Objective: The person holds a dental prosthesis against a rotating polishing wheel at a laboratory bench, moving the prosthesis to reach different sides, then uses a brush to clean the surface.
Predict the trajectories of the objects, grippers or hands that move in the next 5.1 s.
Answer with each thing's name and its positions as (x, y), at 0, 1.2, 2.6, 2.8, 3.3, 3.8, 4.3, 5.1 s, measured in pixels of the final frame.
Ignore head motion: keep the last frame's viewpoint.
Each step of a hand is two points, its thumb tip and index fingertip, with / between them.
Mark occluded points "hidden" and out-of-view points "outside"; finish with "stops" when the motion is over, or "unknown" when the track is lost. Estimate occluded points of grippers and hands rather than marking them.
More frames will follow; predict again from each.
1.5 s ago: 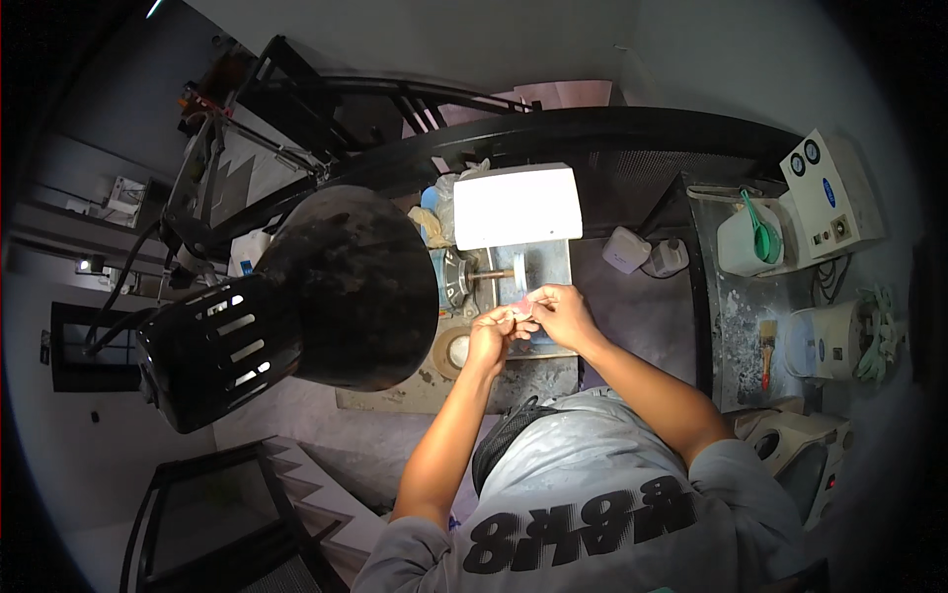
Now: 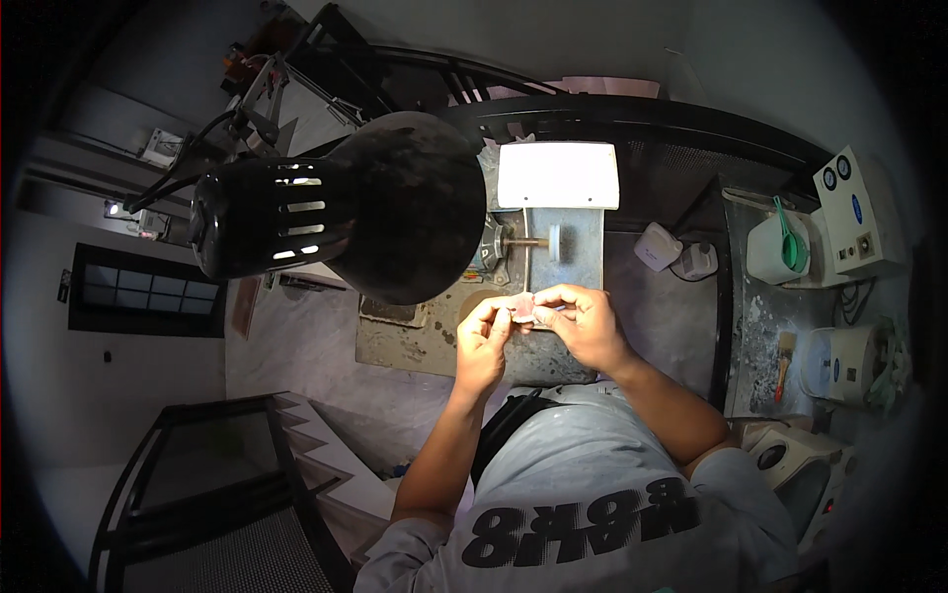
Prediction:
pink dental prosthesis: (523, 307) (558, 270) (542, 275) (543, 276) (544, 272) (541, 269) (539, 269) (554, 278)
light blue polishing compound block: hidden (573, 308) (568, 273) (570, 272) (567, 275) (566, 279) (564, 279) hidden
left hand: (510, 309)/(523, 301) (555, 256)/(560, 261) (534, 272)/(548, 275) (532, 271)/(547, 273) (533, 268)/(546, 268) (528, 267)/(543, 268) (529, 265)/(542, 266) (545, 270)/(551, 270)
right hand: (541, 310)/(536, 305) (567, 267)/(564, 265) (568, 287)/(578, 272) (566, 286)/(578, 273) (559, 281)/(577, 282) (560, 277)/(582, 283) (561, 272)/(578, 284) (559, 278)/(557, 276)

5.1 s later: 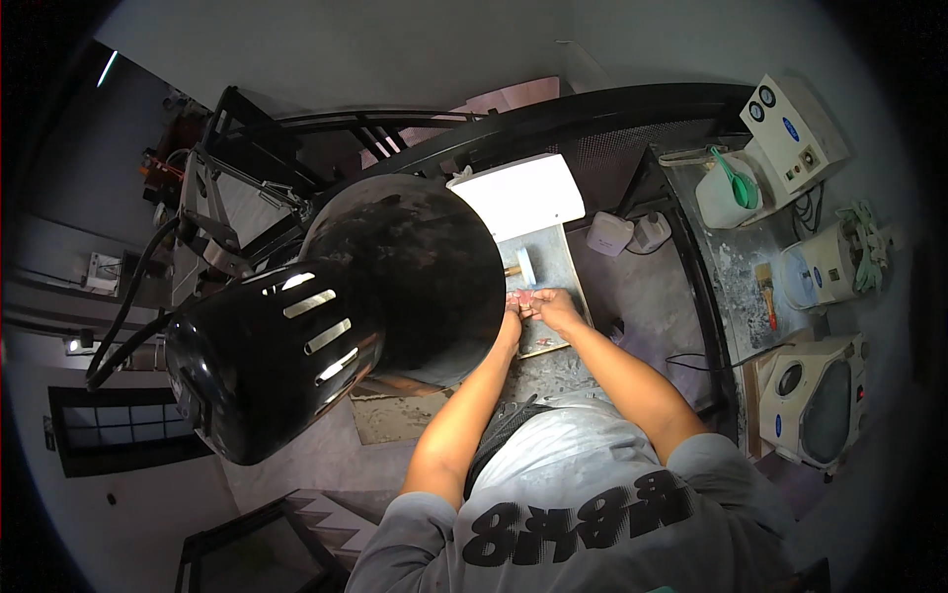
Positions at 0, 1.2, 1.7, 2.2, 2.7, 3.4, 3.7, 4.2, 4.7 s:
right hand: (529, 301)/(526, 299) (527, 298)/(524, 295) (527, 290)/(527, 290) (530, 289)/(532, 287) (529, 299)/(525, 296) (531, 287)/(531, 286) (535, 295)/(533, 293) (538, 279)/(537, 280) (536, 281)/(534, 281)

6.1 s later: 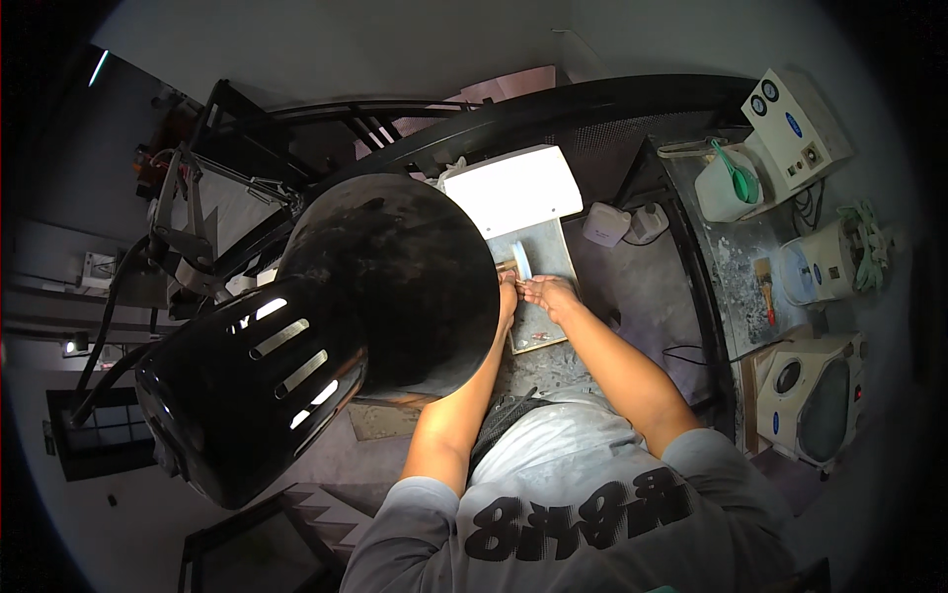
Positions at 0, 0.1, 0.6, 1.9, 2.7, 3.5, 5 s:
left hand: (510, 271)/(517, 274) (510, 274)/(519, 278) (510, 269)/(520, 277) (509, 280)/(517, 280) (510, 277)/(518, 280) (511, 271)/(518, 276) (513, 289)/(516, 284)

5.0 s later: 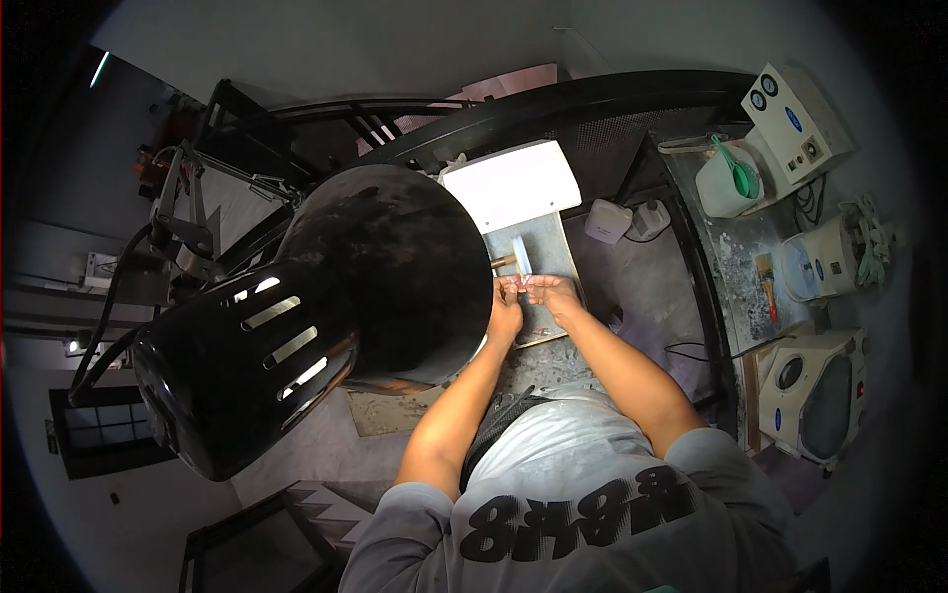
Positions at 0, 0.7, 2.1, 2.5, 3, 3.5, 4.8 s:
right hand: (527, 285)/(525, 281) (529, 286)/(525, 282) (533, 284)/(531, 282) (538, 278)/(533, 275) (539, 267)/(535, 265) (533, 273)/(533, 271) (547, 283)/(543, 279)

